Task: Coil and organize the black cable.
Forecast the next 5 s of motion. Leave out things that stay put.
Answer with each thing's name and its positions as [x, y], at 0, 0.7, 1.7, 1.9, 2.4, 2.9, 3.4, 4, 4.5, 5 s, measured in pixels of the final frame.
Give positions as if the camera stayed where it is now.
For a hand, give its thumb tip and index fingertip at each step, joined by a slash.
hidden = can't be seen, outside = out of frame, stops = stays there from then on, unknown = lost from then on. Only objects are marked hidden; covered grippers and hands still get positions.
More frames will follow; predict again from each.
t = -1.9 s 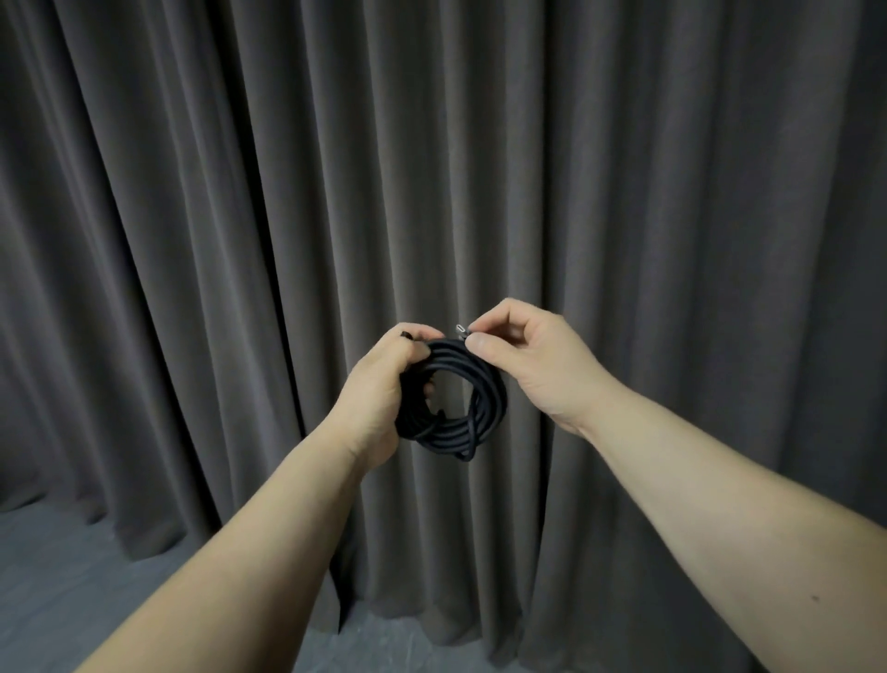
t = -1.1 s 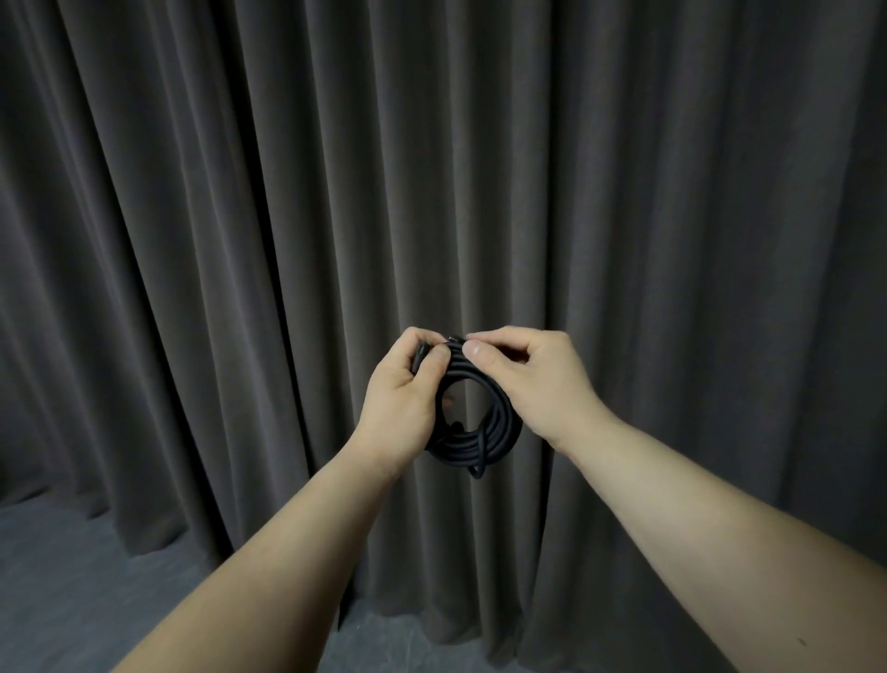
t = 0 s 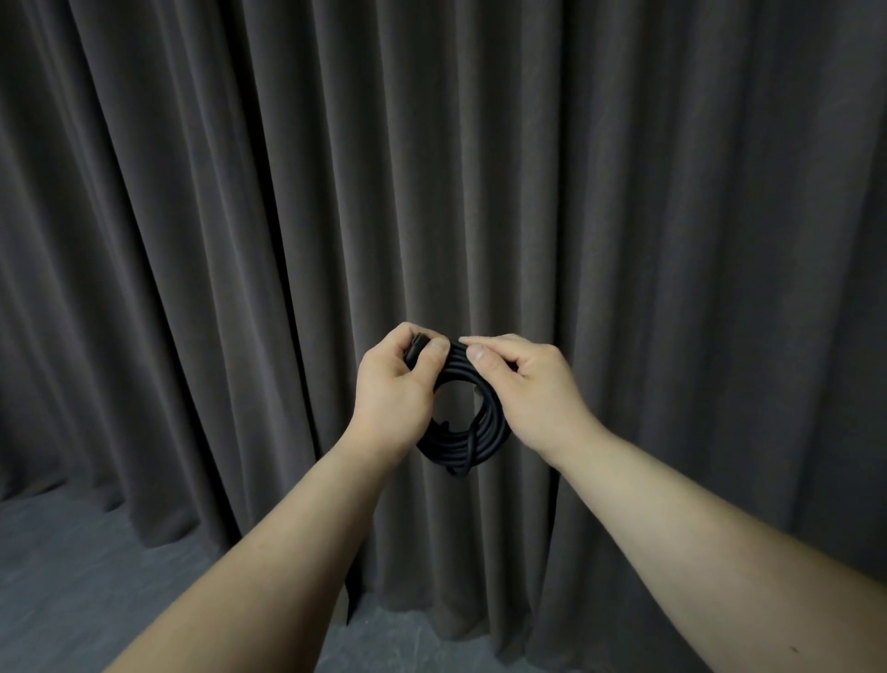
coiled black cable: [462, 408] [471, 404] [477, 411] [473, 413] [468, 411] [469, 405] [471, 412] [468, 405] [475, 393] [472, 391]
left hand: [439, 339]/[448, 352] [439, 334]/[449, 339] [449, 329]/[455, 349] [441, 329]/[448, 355] [436, 333]/[433, 363] [440, 333]/[445, 361] [445, 339]/[455, 363] [442, 331]/[435, 336] [422, 329]/[449, 339] [435, 349]/[466, 336]
right hand: [473, 348]/[456, 338] [483, 341]/[473, 330] [491, 342]/[466, 339] [475, 345]/[459, 339] [460, 345]/[449, 337] [474, 342]/[456, 337] [477, 349]/[473, 337] [466, 343]/[454, 355] [502, 325]/[488, 351] [503, 321]/[477, 342]

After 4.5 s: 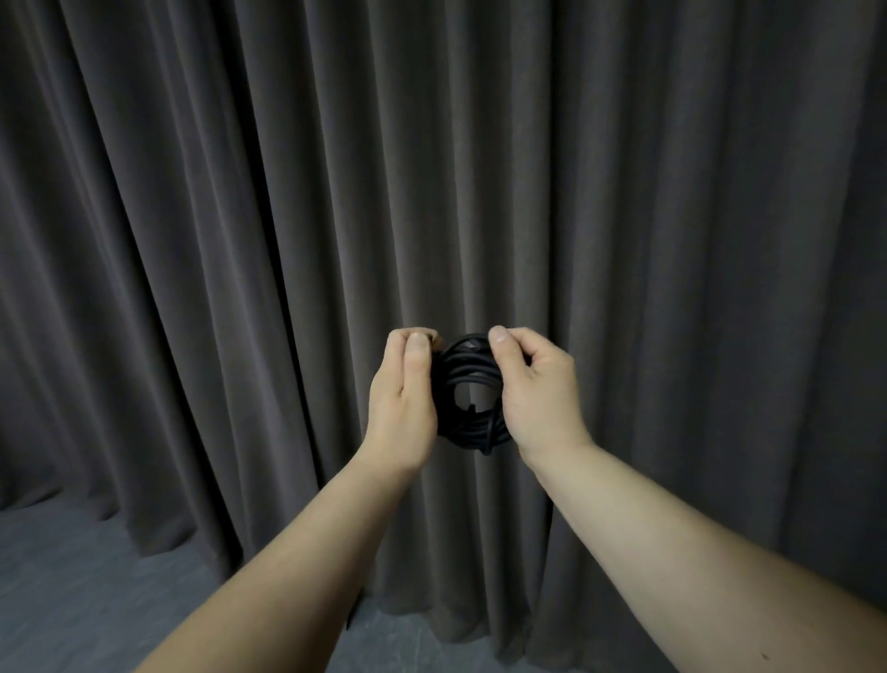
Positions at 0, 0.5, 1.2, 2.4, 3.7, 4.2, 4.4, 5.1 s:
coiled black cable: [470, 393] [468, 391] [448, 418] [435, 427] [514, 548] outside outside outside
left hand: [418, 331]/[444, 341] [431, 350]/[460, 337] [399, 372]/[437, 383] [429, 429]/[429, 431] [500, 548]/[496, 529] outside/[530, 657] outside outside
right hand: [495, 326]/[482, 351] [497, 322]/[471, 343] [459, 403]/[449, 396] [466, 463]/[454, 417] [535, 558]/[529, 520] outside/[565, 658] outside outside

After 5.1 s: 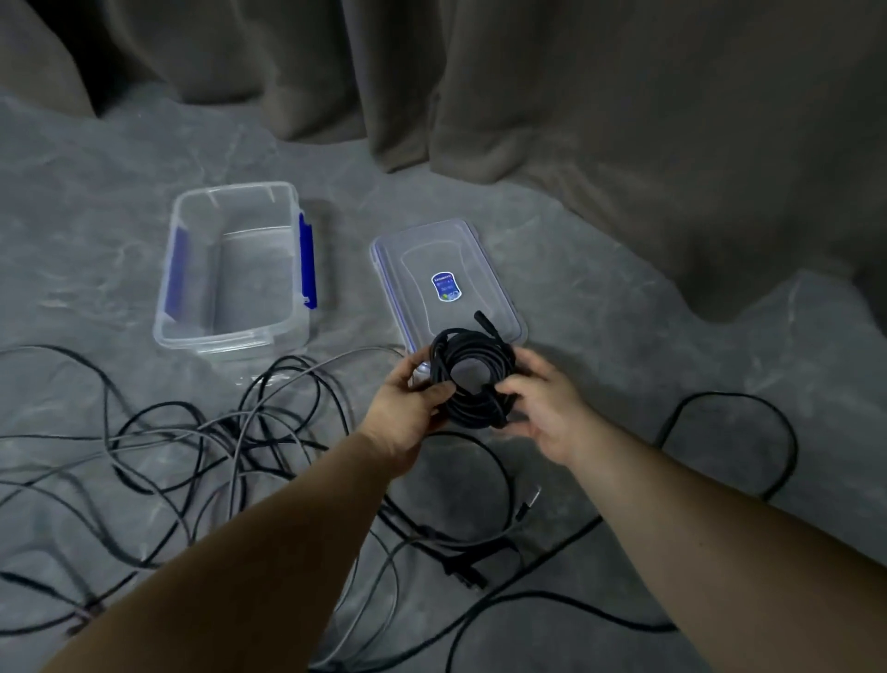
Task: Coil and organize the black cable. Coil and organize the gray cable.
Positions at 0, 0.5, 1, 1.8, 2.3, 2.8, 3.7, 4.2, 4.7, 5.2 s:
coiled black cable: [473, 376] [449, 336] [476, 352] [468, 355] stops
gray braided USB cable: [229, 479] [229, 479] [229, 479] [229, 479] [229, 479] [257, 613] outside outside outside outside
left hand: [452, 392]/[444, 352] [430, 348]/[419, 317] [452, 361]/[455, 348] [350, 398]/[336, 371] [224, 464]/[224, 429] [322, 555]/[323, 549] [284, 520]/[304, 479] [189, 446]/[184, 491] outside [119, 363]/[160, 369]
right hand: [495, 389]/[491, 348] [467, 345]/[465, 310] [490, 358]/[499, 339] [411, 377]/[415, 357] [349, 433]/[358, 411] [395, 579]/[376, 561] [333, 481]/[345, 478] [394, 487]/[383, 476] [418, 272]/[426, 303] [346, 499]/[301, 477]

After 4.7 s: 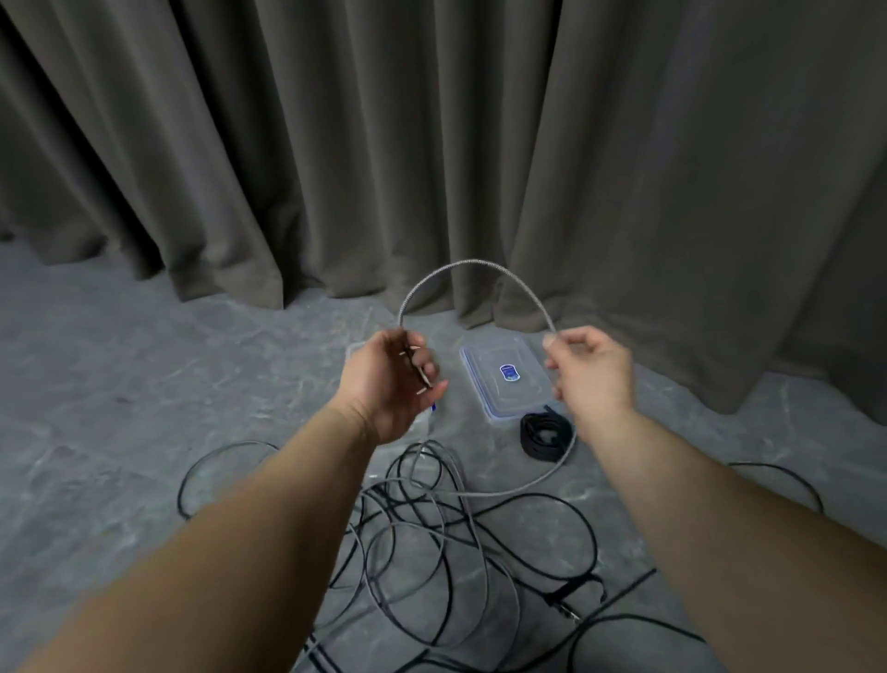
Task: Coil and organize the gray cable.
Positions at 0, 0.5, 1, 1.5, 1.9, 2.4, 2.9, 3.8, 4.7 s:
gray braided USB cable: [464, 479] [466, 536] [461, 537] [455, 481] [467, 465] [457, 474] [469, 455] [488, 416] [476, 381]
left hand: [410, 336]/[420, 342] [425, 382]/[445, 381] [436, 389]/[447, 400] [437, 379]/[452, 388] [393, 372]/[400, 361] [392, 349]/[425, 339] [413, 396]/[420, 394] [459, 340]/[489, 354] [454, 301]/[477, 321]
right hand: [548, 335]/[556, 340] [510, 457]/[480, 457] [477, 417]/[503, 421] [514, 365]/[531, 383] [535, 356]/[523, 348] [569, 391]/[556, 390] [583, 343]/[589, 339] [520, 341]/[512, 351] [503, 330]/[488, 363]

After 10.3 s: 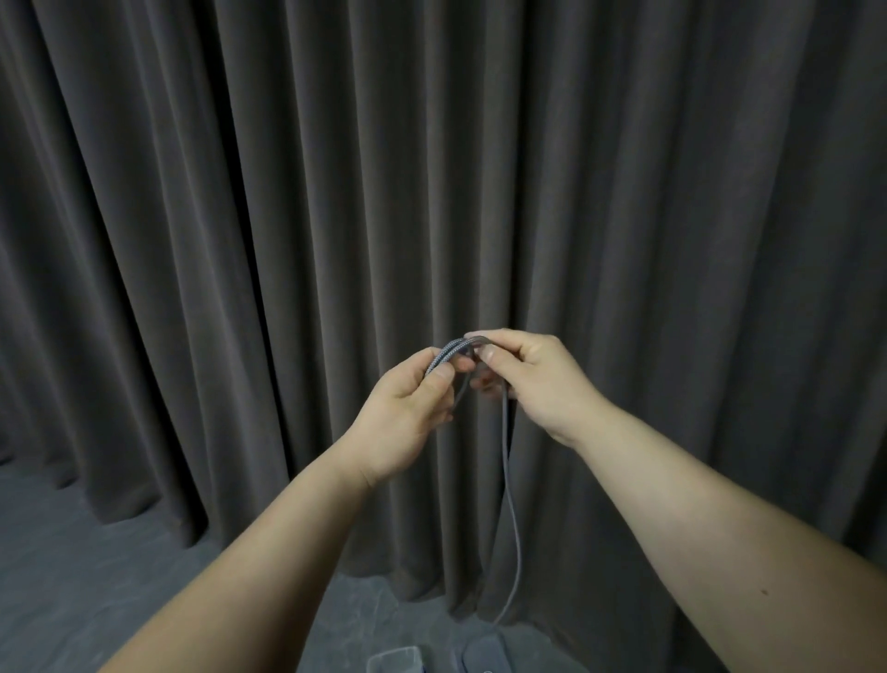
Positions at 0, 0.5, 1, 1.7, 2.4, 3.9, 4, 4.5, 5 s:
gray braided USB cable: [460, 368] [450, 367] [369, 329] [410, 361] [439, 358] [348, 318] [323, 319] [387, 369] [412, 376]
left hand: [450, 361]/[470, 369] [429, 333]/[441, 357] [346, 296]/[352, 307] [405, 336]/[416, 366] [429, 323]/[468, 336] [305, 297]/[322, 301] [296, 302]/[306, 301] [387, 347]/[400, 360] [410, 354]/[407, 378]
right hand: [480, 347]/[459, 339] [474, 342]/[452, 324] [457, 410]/[453, 419] [434, 322]/[442, 315] [454, 301]/[435, 338] [459, 443]/[454, 422] [469, 421]/[467, 414] [402, 348]/[392, 350] [416, 335]/[454, 336]

